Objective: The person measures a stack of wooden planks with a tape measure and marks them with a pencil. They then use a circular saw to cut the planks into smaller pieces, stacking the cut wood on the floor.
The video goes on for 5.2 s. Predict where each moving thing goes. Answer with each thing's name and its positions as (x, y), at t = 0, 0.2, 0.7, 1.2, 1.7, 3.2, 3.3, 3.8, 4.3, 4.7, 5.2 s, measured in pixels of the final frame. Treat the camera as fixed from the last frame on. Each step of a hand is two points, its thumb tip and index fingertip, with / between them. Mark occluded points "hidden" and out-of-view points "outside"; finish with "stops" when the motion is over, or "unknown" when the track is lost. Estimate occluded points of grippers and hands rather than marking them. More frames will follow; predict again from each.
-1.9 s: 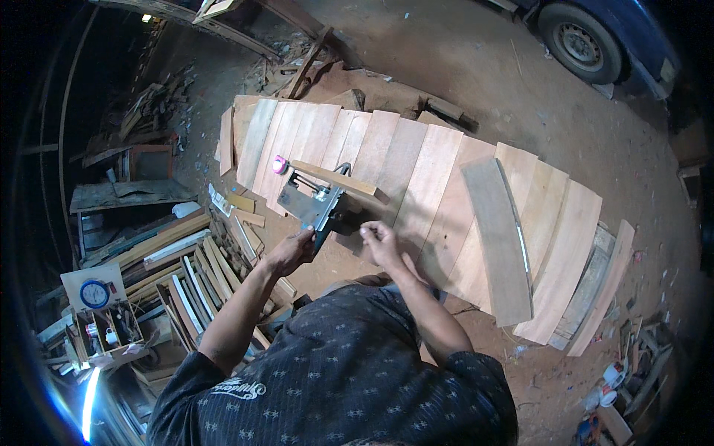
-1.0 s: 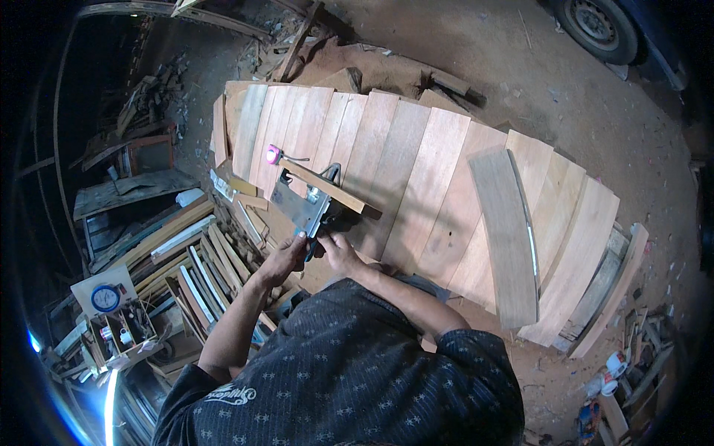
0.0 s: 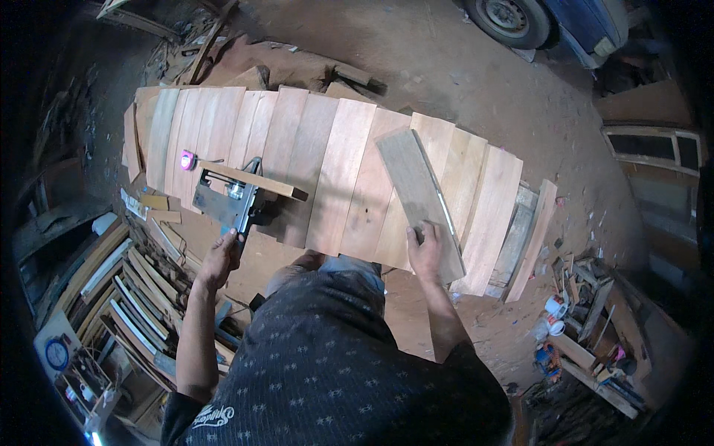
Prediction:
gray-brown wooden plank: (421, 201) (421, 201) (421, 201) (421, 201) (421, 201) (431, 203) (419, 214) (313, 209) (328, 219) (314, 233) (317, 216)
left hand: (233, 230)/(241, 243) (234, 231)/(244, 242) (235, 232)/(243, 245) (234, 234)/(240, 248) (234, 233)/(241, 247) (244, 255)/(241, 249) (275, 254)/(278, 248) (290, 240)/(318, 224) (284, 232)/(310, 219) (241, 236)/(237, 237) (236, 214)/(241, 222)
right hand: (411, 231)/(421, 222) (386, 232)/(393, 223) (255, 232)/(248, 236) (249, 222)/(245, 236) (252, 231)/(250, 238) (427, 275)/(453, 235) (424, 297)/(443, 251) (369, 282)/(355, 233) (414, 301)/(420, 244) (405, 299)/(413, 246) (391, 296)/(398, 249)

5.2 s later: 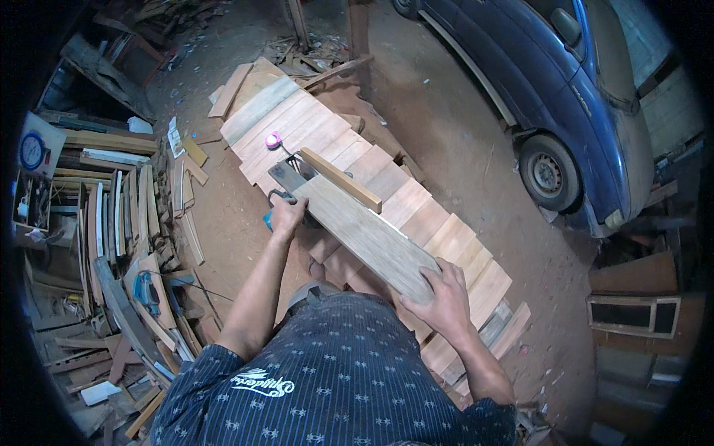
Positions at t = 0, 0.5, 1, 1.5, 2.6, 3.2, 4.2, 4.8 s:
teal circular saw: (288, 187) (289, 185) (288, 182) (288, 178) (301, 212) (297, 211) (310, 217) (307, 220)
gray-brown wooden plank: (368, 236) (367, 231) (359, 223) (341, 210) (337, 201) (317, 187) (291, 171) (282, 164)
left hand: (304, 200)/(299, 208) (305, 190)/(302, 197) (299, 183)/(298, 194) (302, 186)/(301, 197) (296, 181)/(299, 193) (304, 187)/(302, 196) (300, 189)/(301, 202) (295, 183)/(295, 193)
right hand: (408, 300)/(429, 270) (404, 294)/(422, 265) (393, 281)/(409, 254) (375, 266)/(390, 242) (356, 252)/(351, 235) (334, 229)/(329, 216) (315, 207)/(306, 196) (300, 199)/(295, 189)

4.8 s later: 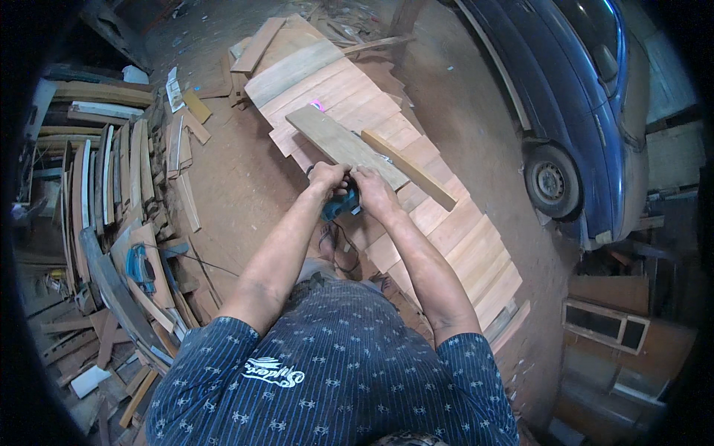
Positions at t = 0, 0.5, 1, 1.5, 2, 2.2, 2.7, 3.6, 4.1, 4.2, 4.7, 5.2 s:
teal circular saw: (340, 201) (343, 190) (348, 189) (358, 189) (364, 188) (360, 188) (364, 183) (358, 177) stops
gray-brown wooden plank: (346, 146) (345, 146) (340, 142) (334, 138) (330, 134) (327, 133) (319, 131) (451, 174) (485, 224) (475, 238) (450, 262) (450, 262)
left hand: (349, 166)/(347, 176) (345, 207)/(330, 192) (346, 215)/(334, 192) (346, 216)/(334, 191) (346, 216)/(335, 192) (346, 216)/(336, 193) (349, 216)/(340, 199) (350, 213)/(337, 192) (351, 214)/(339, 193) (350, 214)/(338, 193) (345, 210)/(336, 197) (343, 119)/(346, 127)
right hand: (364, 188)/(356, 176) (362, 183)/(356, 171) (351, 177)/(348, 162) (345, 173)/(341, 158) (340, 169)/(336, 153) (336, 166)/(335, 153) (319, 157)/(320, 147) (445, 220)/(429, 211) (474, 256)/(465, 252) (471, 268)/(464, 265) (380, 218)/(368, 223) (370, 216)/(363, 219)

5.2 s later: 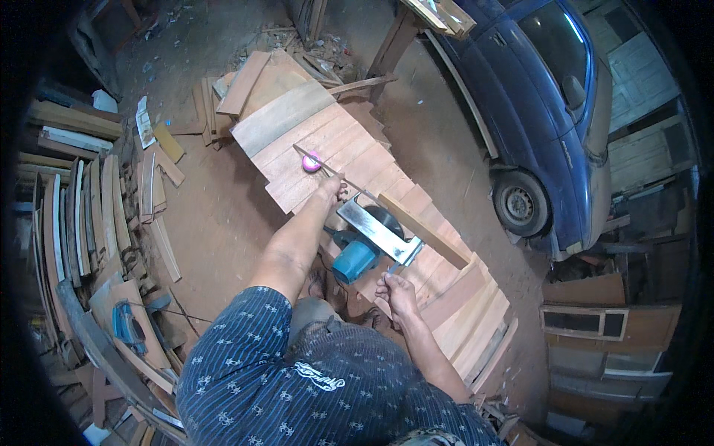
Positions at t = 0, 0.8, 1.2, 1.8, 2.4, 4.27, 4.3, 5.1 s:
teal circular saw: (368, 236) (368, 236) (365, 237) (364, 240) (402, 247) (543, 299) (543, 299) (409, 253)
wooden saw guide fence with metal rod: (424, 231) (422, 231) (422, 227) (431, 228) (455, 248) (552, 290) (552, 290) (484, 258)
left hand: (341, 172)/(343, 180) (291, 218)/(292, 221) (342, 257)/(347, 258) (353, 269)/(351, 270) (380, 259)/(369, 269) (539, 391)/(544, 383) (542, 399)/(547, 389) (395, 256)/(383, 261)
right hand: (387, 274)/(380, 277) (387, 284)/(375, 285) (385, 274)/(374, 280) (385, 278)/(373, 284) (387, 261)/(381, 257) (440, 299)/(442, 296) (448, 300)/(449, 297) (431, 246)/(439, 241)

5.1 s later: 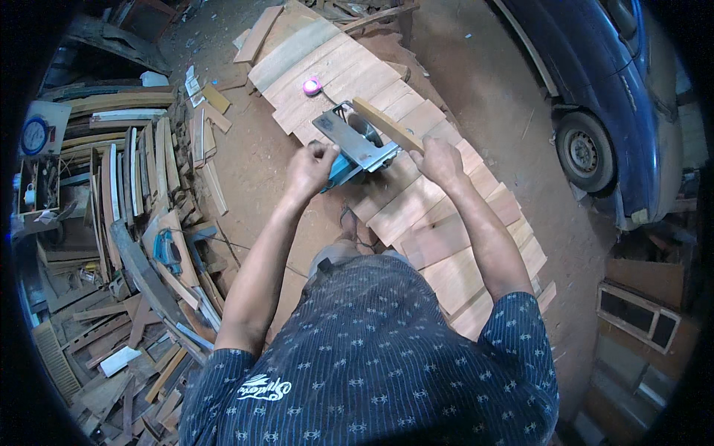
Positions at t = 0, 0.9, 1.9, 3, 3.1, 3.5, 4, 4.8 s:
wooden saw guide fence with metal rod: (389, 127) (527, 146) (534, 315) (530, 376) (523, 388) (516, 386) (535, 331) (393, 182)
gray-brown wooden plank: (452, 234) (452, 234) (464, 229) (512, 291) (513, 303) (511, 298) (469, 221) (293, 90)
left hand: (339, 150)/(333, 158) (348, 160)/(348, 175) (439, 236)/(445, 246) (491, 315)/(478, 306) (496, 323)/(482, 315) (494, 323)/(481, 324) (440, 292)/(434, 261) (262, 108)/(262, 114)
right hand: (414, 153)/(429, 150) (515, 175)/(518, 182) (503, 310)/(492, 311) (491, 368)/(488, 363) (486, 379)/(484, 373) (474, 380)/(472, 375) (499, 317)/(500, 312) (440, 248)/(442, 248)

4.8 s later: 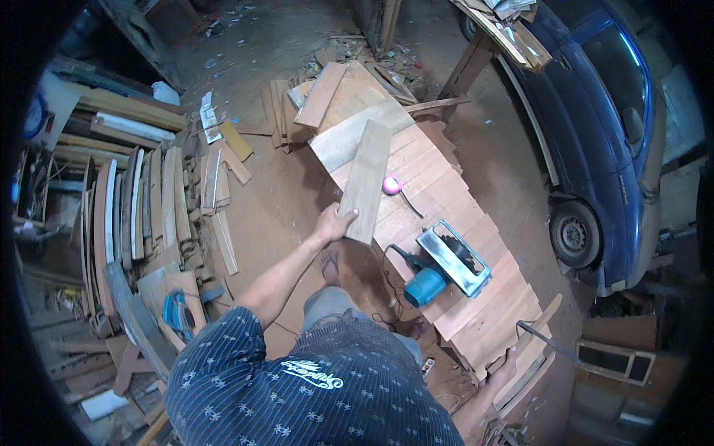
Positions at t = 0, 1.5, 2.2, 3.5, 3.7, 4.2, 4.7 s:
wooden saw guide fence with metal rod: (533, 331) (405, 71) (396, 8) outside outside outside outside
gray-brown wooden plank: (366, 181) (344, 109) stops
left hand: (357, 211)/(347, 212) (402, 130)/(402, 132) (355, 71)/(354, 70) (263, 124)/(259, 132) (257, 126)/(254, 134) (255, 128)/(251, 137) (265, 114)/(260, 122)
right hand: (513, 350)/(507, 347) (416, 205)/(430, 200) (397, 34)/(392, 38) (514, 3)/(505, 9) (508, 5)/(496, 10) (463, 15)/(469, 18) (419, 162)/(427, 167)

